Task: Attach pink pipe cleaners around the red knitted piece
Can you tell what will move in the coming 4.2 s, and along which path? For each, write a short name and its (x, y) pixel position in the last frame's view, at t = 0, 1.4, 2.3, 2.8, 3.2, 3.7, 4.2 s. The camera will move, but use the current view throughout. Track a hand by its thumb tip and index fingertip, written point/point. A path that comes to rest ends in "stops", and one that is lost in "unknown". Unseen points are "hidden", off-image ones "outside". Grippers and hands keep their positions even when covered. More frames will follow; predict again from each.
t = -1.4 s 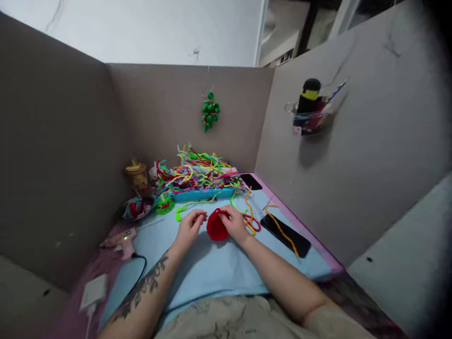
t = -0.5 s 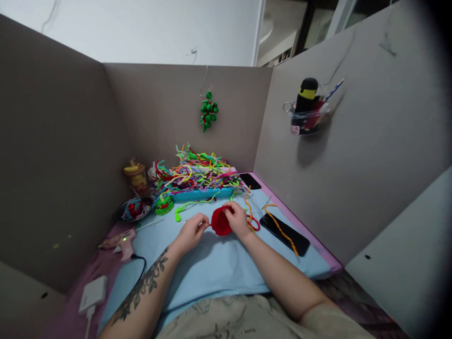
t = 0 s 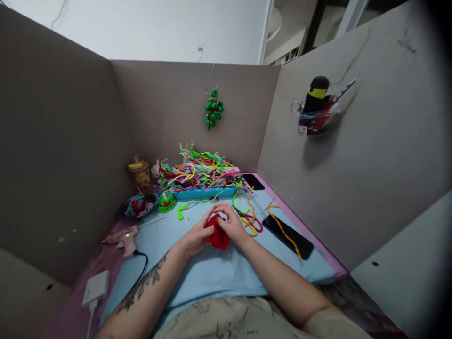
red knitted piece: (218, 234) (211, 221) (210, 223) (209, 223) (213, 228) (206, 218) (206, 220)
left hand: (214, 227)/(216, 209) (213, 223)/(212, 209) (218, 230)/(214, 221) (215, 232)/(214, 223) (214, 236)/(215, 228) (204, 220)/(201, 215) (205, 220)/(202, 213)
right hand: (217, 217)/(214, 212) (219, 216)/(217, 213) (216, 222)/(218, 223) (214, 228)/(216, 227) (213, 230)/(215, 230) (219, 223)/(213, 217) (224, 212)/(223, 215)

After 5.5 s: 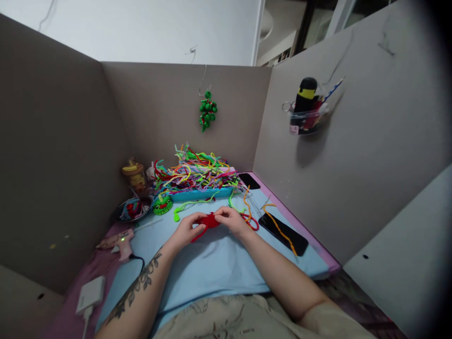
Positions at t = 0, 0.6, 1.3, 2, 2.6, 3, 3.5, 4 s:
left hand: (207, 225)/(209, 219) (208, 225)/(206, 215) (198, 212)/(198, 213) (196, 211)/(192, 212) (201, 214)/(199, 217) (204, 217)/(202, 211) (204, 219)/(205, 219) (205, 223)/(206, 214)
right hand: (215, 218)/(216, 219) (211, 221)/(212, 224) (210, 219)/(211, 215) (210, 222)/(211, 216) (210, 222)/(207, 219) (211, 219)/(211, 216) (213, 219)/(211, 214) (211, 225)/(209, 224)

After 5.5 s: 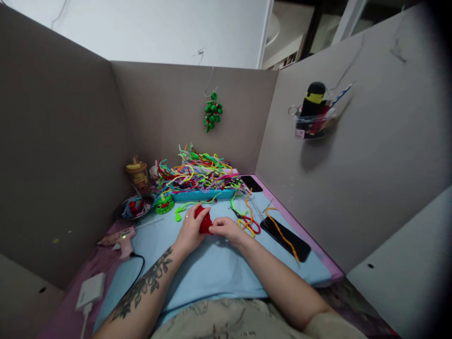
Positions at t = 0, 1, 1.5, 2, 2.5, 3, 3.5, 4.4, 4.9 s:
red knitted piece: (204, 221) (208, 227) (209, 227) (210, 226) (207, 224) (206, 224) (210, 231) stops
left hand: (206, 230)/(209, 209) (210, 238)/(216, 217) (214, 239)/(216, 214) (216, 238)/(215, 212) (215, 235)/(213, 210) (216, 238)/(212, 209) (201, 223)/(216, 220) (205, 223)/(215, 222) (219, 237)/(216, 212)
right hand: (209, 229)/(214, 232) (212, 228)/(219, 231) (212, 229)/(208, 220) (216, 221)/(210, 217) (212, 225)/(209, 217) (216, 215)/(213, 216) (216, 218)/(213, 212) (217, 220)/(214, 213) (217, 222)/(213, 221)

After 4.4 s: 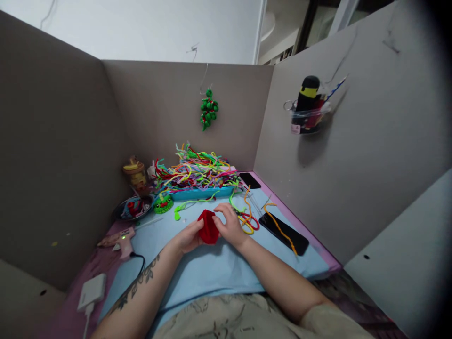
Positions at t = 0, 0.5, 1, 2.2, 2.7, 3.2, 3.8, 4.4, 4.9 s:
red knitted piece: (208, 228) (211, 227) (210, 226) (206, 223) (206, 223) (202, 218) stops
left hand: (203, 221)/(213, 220) (217, 235)/(214, 210) (220, 239)/(212, 209) (216, 235)/(211, 210) (215, 236)/(212, 212) (212, 226)/(203, 207) stops
right hand: (215, 217)/(212, 211) (216, 219)/(211, 219) (216, 220)/(214, 220) (210, 224)/(211, 220) (211, 229)/(210, 224) (213, 222)/(213, 217) (212, 218)/(212, 215) (212, 223)/(212, 214) (210, 220)/(211, 219)

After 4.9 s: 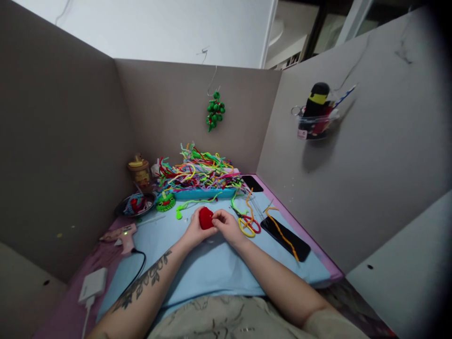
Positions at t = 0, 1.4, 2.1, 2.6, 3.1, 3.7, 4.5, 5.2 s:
red knitted piece: (206, 218) (210, 231) (210, 229) (211, 228) (212, 227) (208, 218) (207, 218) (210, 222)
left hand: (216, 229)/(205, 208) (211, 224)/(205, 225) (211, 224)/(206, 221) (210, 222)/(203, 218) (212, 225)/(212, 218) (210, 220)/(208, 218) (211, 222)/(210, 217) (209, 223)/(207, 215)

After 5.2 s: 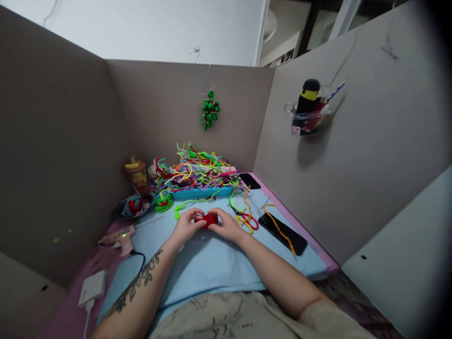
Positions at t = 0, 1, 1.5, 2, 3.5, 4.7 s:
red knitted piece: (208, 220) (206, 217) (209, 219) (208, 217) (201, 226) (200, 226)
left hand: (207, 222)/(204, 214) (201, 214)/(201, 207) (205, 217)/(205, 212) (207, 221)/(207, 212) (185, 205)/(190, 221) (183, 205)/(190, 218)
right hand: (210, 226)/(207, 214) (209, 227)/(211, 204) (209, 228)/(209, 210) (210, 223)/(209, 213) (206, 221)/(204, 217) (208, 206)/(205, 214)

